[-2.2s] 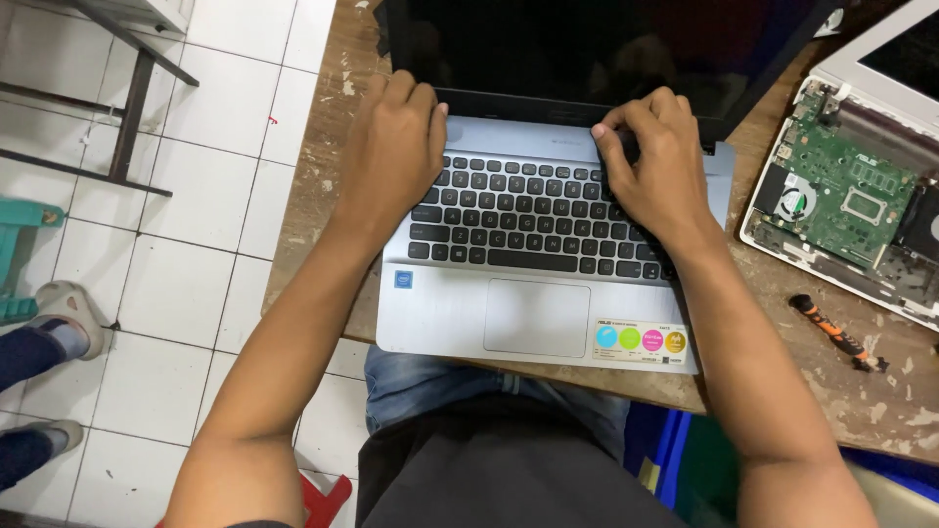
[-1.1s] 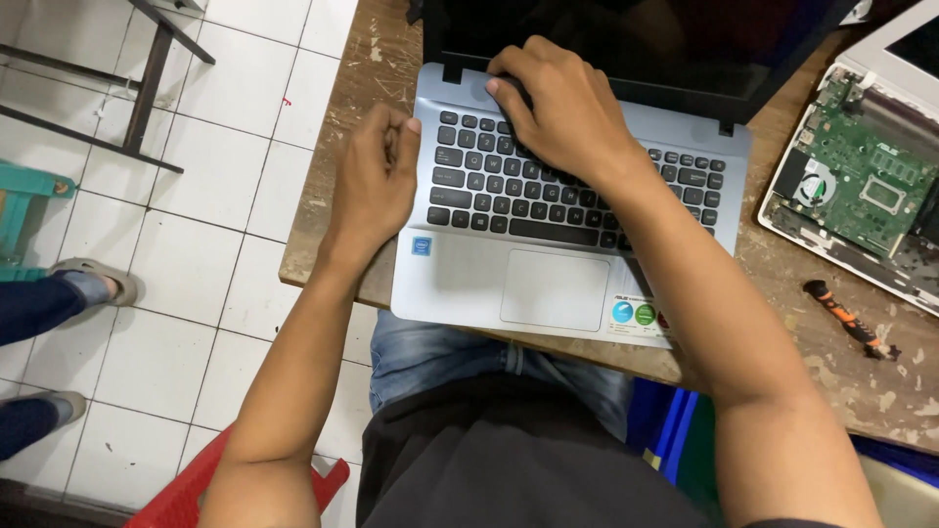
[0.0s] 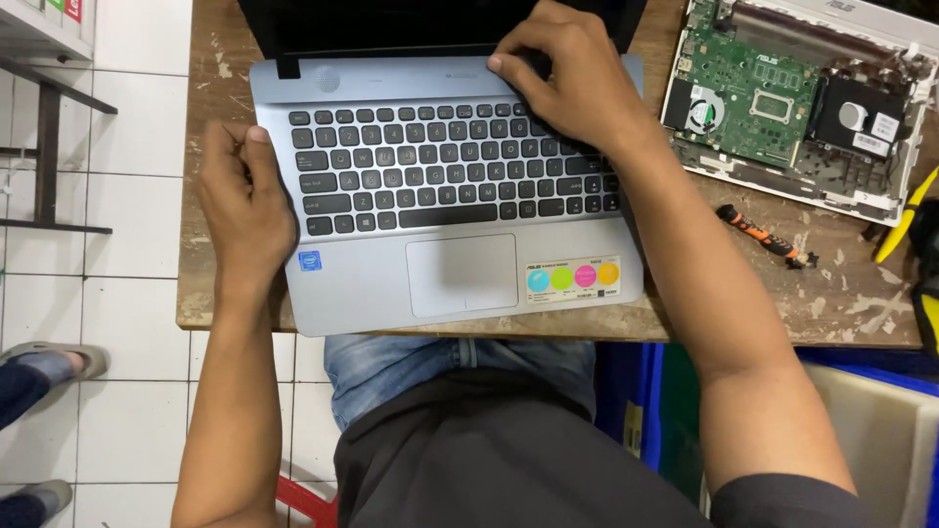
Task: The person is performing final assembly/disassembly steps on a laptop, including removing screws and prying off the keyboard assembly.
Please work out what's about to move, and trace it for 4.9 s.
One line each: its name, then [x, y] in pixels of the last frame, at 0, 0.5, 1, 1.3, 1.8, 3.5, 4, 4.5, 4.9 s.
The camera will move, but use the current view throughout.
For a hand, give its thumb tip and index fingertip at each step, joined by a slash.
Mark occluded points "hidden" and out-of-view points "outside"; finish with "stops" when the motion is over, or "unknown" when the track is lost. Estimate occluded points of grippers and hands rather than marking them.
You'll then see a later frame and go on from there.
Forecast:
silver keyboard top case: [452, 191] [459, 197] [459, 184] [464, 149] [466, 122] [462, 111] [463, 79] [469, 72] [462, 61]
laptop body with black screen: [446, 62] [446, 62] [453, 63] [464, 31] [470, 1] [459, 213] stops
left hand: [251, 128]/[258, 159] [263, 133]/[272, 158] [271, 117]/[272, 149] [280, 60]/[286, 90] [287, 30]/[287, 51] [274, 17]/[280, 42] outside/[244, 22] outside outside/[260, 14]
right hand: [493, 55]/[498, 57] [640, 16]/[644, 1] outside outside outside unknown

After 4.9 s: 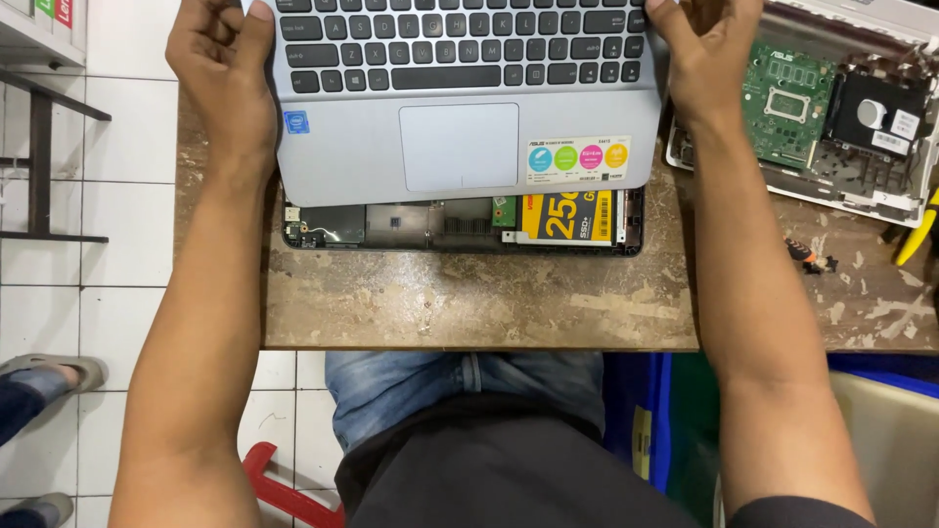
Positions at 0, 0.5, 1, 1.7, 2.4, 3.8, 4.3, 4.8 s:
silver keyboard top case: [462, 66] [465, 68] [465, 84] [470, 109] [472, 101] hidden [480, 96] [472, 98]
left hand: outside/[249, 20] outside/[252, 34] [272, 8]/[273, 36] [252, 42]/[279, 21] [282, 85]/[283, 51] unknown
right hand: outside outside/[690, 5] outside [636, 37]/[659, 34] [643, 15]/[662, 6] [363, 236]/[364, 246] [325, 188]/[351, 174] [318, 179]/[336, 194]

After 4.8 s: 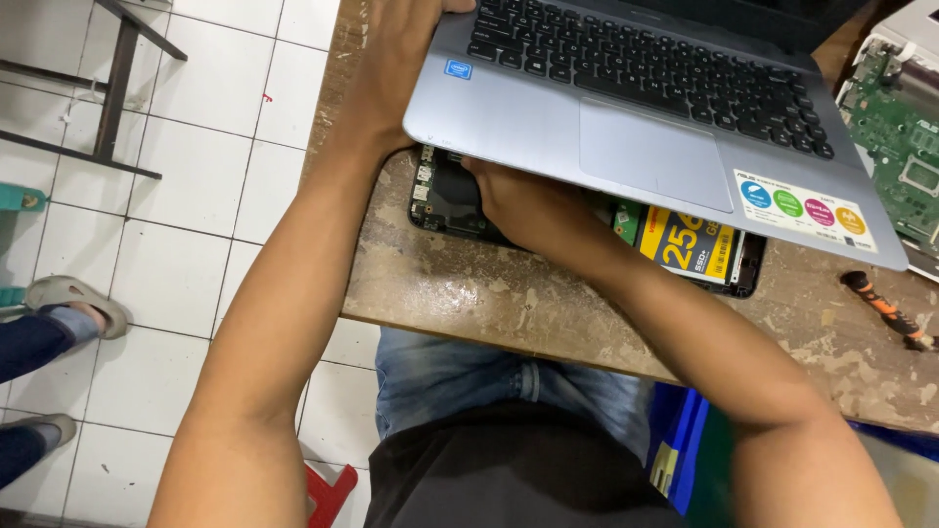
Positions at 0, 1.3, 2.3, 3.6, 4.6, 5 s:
silver keyboard top case: [648, 109] hidden [647, 109] [741, 34] [603, 132] [606, 133]
right hand: [466, 160]/[479, 178] [638, 169]/[645, 153] [611, 192]/[638, 189] outside [796, 136]/[815, 84] [808, 132]/[804, 81]

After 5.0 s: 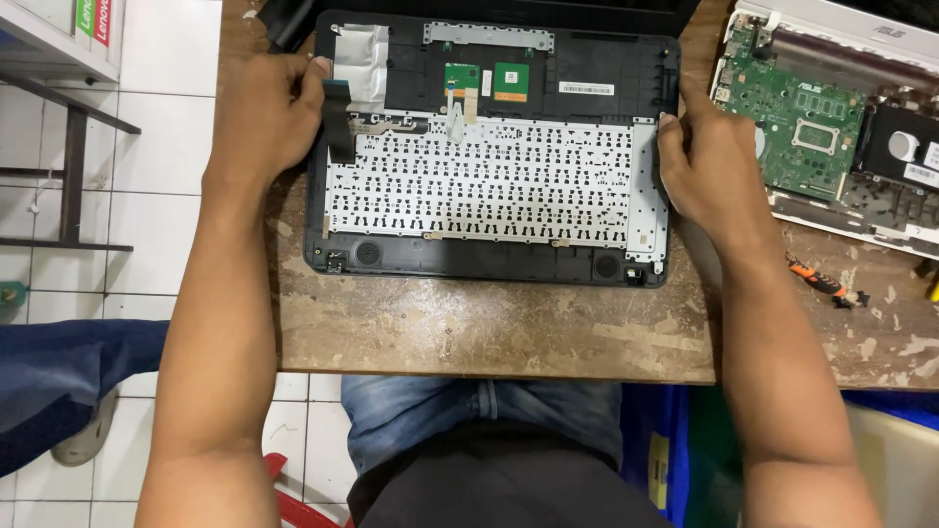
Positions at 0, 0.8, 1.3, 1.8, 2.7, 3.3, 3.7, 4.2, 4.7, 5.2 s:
left hand: [321, 61]/[302, 119] [319, 61]/[301, 118] [317, 66]/[312, 111] [316, 71]/[303, 114] [319, 65]/[313, 111] [316, 68]/[321, 103] [322, 58]/[298, 118] [316, 67]/[325, 93] [318, 59]/[292, 115] [321, 59]/[302, 116]
right hand: [673, 119]/[663, 72] [662, 117]/[672, 80] [661, 118]/[670, 103] [663, 118]/[673, 112] [660, 116]/[672, 106] [661, 116]/[670, 105] [661, 116]/[671, 106] [661, 118]/[673, 110] [660, 116]/[671, 106] [721, 75]/[736, 50]

